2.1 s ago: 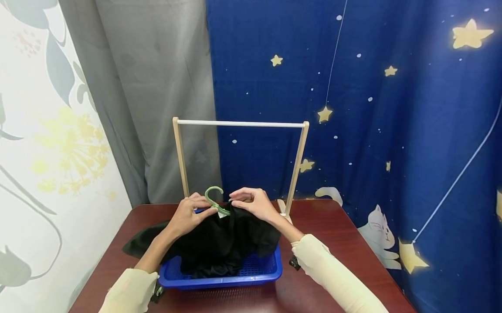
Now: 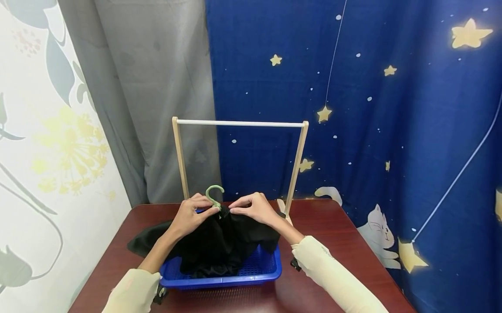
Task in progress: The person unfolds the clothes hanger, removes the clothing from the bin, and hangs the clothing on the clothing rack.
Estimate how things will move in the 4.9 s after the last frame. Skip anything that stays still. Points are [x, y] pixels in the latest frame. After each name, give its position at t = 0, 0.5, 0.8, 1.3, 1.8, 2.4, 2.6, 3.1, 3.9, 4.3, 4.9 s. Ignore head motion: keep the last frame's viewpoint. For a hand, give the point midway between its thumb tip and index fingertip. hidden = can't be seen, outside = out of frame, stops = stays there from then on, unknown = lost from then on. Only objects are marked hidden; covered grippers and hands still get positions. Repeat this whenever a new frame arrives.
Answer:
light green clothes hanger: [217, 205] [215, 205] [216, 205] [218, 203] [221, 203] [226, 201] [226, 201] [225, 197] [231, 195] [232, 195] [229, 185]
black short-sleeved garment: [215, 238] [214, 238] [215, 238] [215, 237] [217, 238] [217, 237] [218, 237] [218, 234] [219, 233] [220, 232] [219, 226]
left hand: [213, 209] [210, 208] [211, 209] [214, 207] [216, 208] [200, 216] [200, 216] [212, 206] [209, 207] [213, 206] [210, 196]
right hand: [226, 210] [237, 209] [241, 211] [227, 208] [228, 211] [234, 209] [234, 209] [231, 205] [237, 203] [237, 203] [240, 194]

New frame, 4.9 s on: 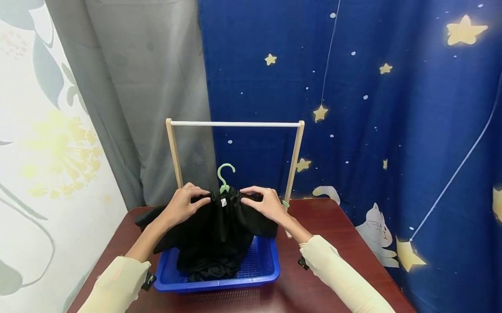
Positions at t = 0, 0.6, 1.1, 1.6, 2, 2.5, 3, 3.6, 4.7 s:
light green clothes hanger: [224, 187] [221, 162] [221, 142] [225, 138] [225, 142] stops
black short-sleeved garment: [215, 229] [215, 213] [218, 202] stops
left hand: [205, 199] [201, 173] [203, 153] [208, 148] [209, 151] [208, 149] [207, 154] [192, 167] [163, 216]
right hand: [236, 196] [247, 184] [256, 189] [258, 193] [257, 197] [256, 201] [254, 202] [251, 205] [243, 215]

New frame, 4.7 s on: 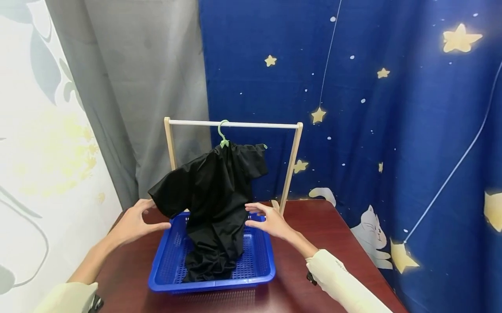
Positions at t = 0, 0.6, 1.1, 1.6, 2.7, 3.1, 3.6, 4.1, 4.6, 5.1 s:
black short-sleeved garment: [217, 202] [217, 202] [217, 202] [217, 202] [217, 202] [216, 202] [218, 203] [217, 198] [217, 192] [217, 185]
left hand: [161, 215] [162, 234] [163, 246] [162, 250] stops
right hand: [241, 215] [230, 224] [220, 235] [219, 244] [207, 256] [206, 263] [213, 255] [220, 233] [224, 213] [226, 194]

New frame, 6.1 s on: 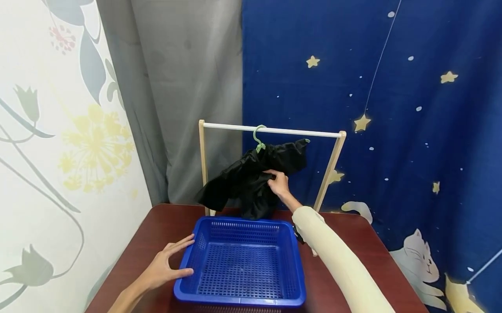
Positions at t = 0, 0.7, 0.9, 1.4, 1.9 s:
right hand: [262, 177] [258, 192] [256, 200] [255, 212] [253, 219]

